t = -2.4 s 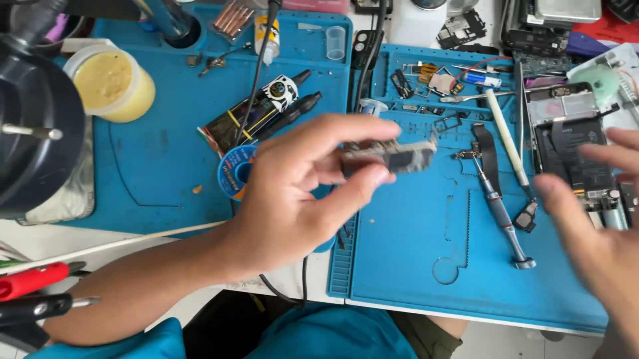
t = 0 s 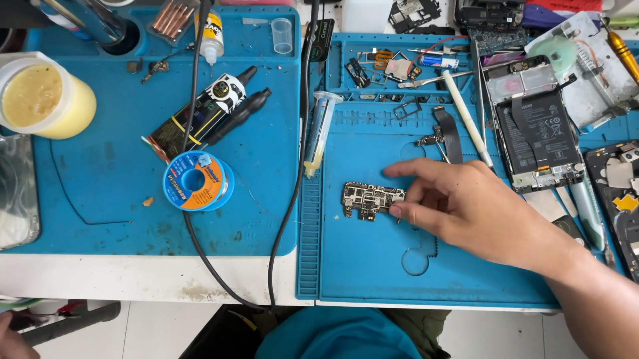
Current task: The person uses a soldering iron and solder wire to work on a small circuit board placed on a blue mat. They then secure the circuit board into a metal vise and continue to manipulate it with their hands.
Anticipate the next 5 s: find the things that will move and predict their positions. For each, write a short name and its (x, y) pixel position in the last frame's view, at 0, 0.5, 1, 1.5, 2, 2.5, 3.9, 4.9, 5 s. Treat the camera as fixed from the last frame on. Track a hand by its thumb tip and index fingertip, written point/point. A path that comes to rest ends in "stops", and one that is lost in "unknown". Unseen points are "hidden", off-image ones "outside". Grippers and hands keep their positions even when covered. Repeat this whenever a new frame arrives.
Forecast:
small phone circuit board: (372, 200) (366, 201) (384, 208) (375, 204) (370, 203) stops
right hand: (394, 211)/(383, 180) (392, 207)/(388, 188) (410, 193)/(406, 194) (401, 187)/(397, 187) (369, 55)/(369, 26) unknown

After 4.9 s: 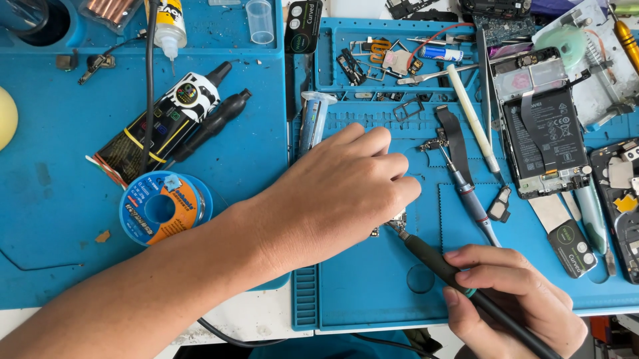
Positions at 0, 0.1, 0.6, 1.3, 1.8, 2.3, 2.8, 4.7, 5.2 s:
left hand: (378, 187)/(372, 210) (382, 188)/(374, 209) (369, 192)/(374, 206) (377, 187)/(379, 204) (375, 189)/(385, 196) (368, 132)/(363, 153) (352, 134)/(343, 155) (192, 262)/(128, 192) (103, 253)/(44, 218)

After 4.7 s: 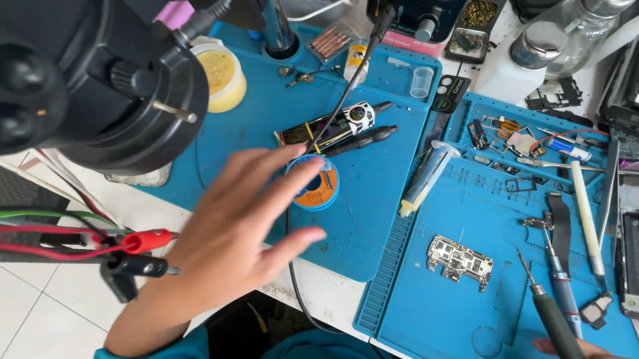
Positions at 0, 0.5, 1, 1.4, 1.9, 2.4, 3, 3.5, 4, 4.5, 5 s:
soldering iron with dark grip: hidden hidden (588, 358) outside outside outside outside (596, 306) (565, 255) (541, 244) (557, 247)
green desoldering wick spool: outside outside outside outside outside outside (570, 295) (467, 271) hidden hidden hidden
left hand: (324, 228)/(317, 163) (272, 197)/(256, 160) unknown

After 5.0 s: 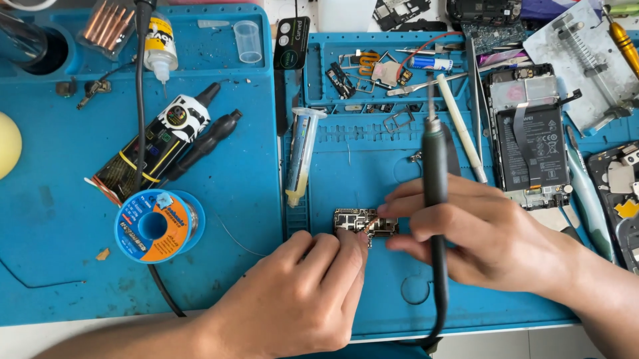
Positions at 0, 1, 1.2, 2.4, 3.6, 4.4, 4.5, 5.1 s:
soldering iron with dark grip: (436, 189) (483, 246) (477, 249) (467, 262) stops
right hand: (404, 246)/(422, 232) (455, 256)/(468, 244) (450, 257)/(460, 247) (452, 277)/(454, 262) (445, 279)/(452, 263) stops

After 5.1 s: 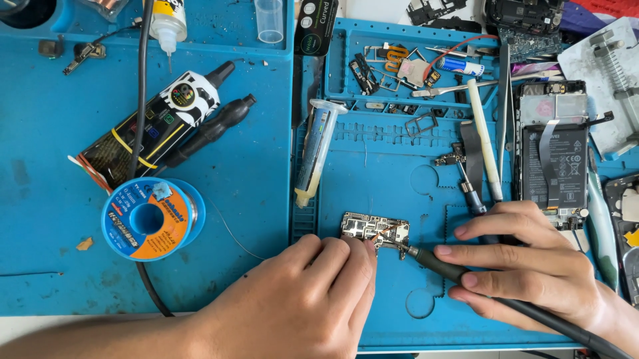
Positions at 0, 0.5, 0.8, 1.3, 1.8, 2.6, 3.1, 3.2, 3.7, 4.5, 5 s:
soldering iron with dark grip: (479, 283) (479, 283) (479, 284) (479, 285) (482, 286) (483, 284) (482, 285) (481, 288) (496, 286) (514, 277) (531, 280)
left hand: (372, 268)/(367, 244) (374, 274)/(377, 241) (367, 259)/(358, 243) (367, 260)/(358, 248) (368, 258)/(358, 249) (370, 258)/(360, 248) (368, 257)/(359, 249) (369, 256)/(358, 251) (372, 250)/(359, 232) (330, 158)/(346, 149) (340, 192)/(347, 142)
right hand: (454, 295)/(467, 281) (453, 294)/(466, 281) (454, 294)/(465, 282) (452, 295)/(462, 281) (451, 293)/(464, 278) (452, 294)/(466, 280) (453, 294)/(466, 281) (453, 296)/(466, 282) (470, 292)/(488, 279) (486, 290)/(505, 269) (494, 289)/(512, 272)

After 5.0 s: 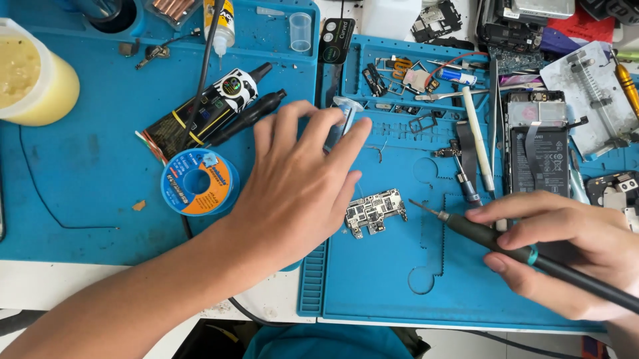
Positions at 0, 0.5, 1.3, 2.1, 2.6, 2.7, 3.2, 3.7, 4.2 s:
small phone circuit board: (374, 211) (373, 211) (391, 216) (384, 203) stops
soldering iron with dark grip: (517, 250) (506, 215) (545, 181) (454, 314) (426, 300) stops
left hand: (354, 175)/(362, 131) (334, 202)/(351, 195) (391, 249)/(363, 194) (373, 232)/(358, 218) (374, 223)/(351, 232) (374, 222)/(351, 231) (371, 223)/(351, 232) (373, 225)/(354, 231) (372, 226)/(355, 229)
right hand: (487, 261)/(501, 243) (478, 225)/(489, 209) (509, 192)/(534, 167) (427, 304)/(450, 305) (398, 288)/(416, 292) stops

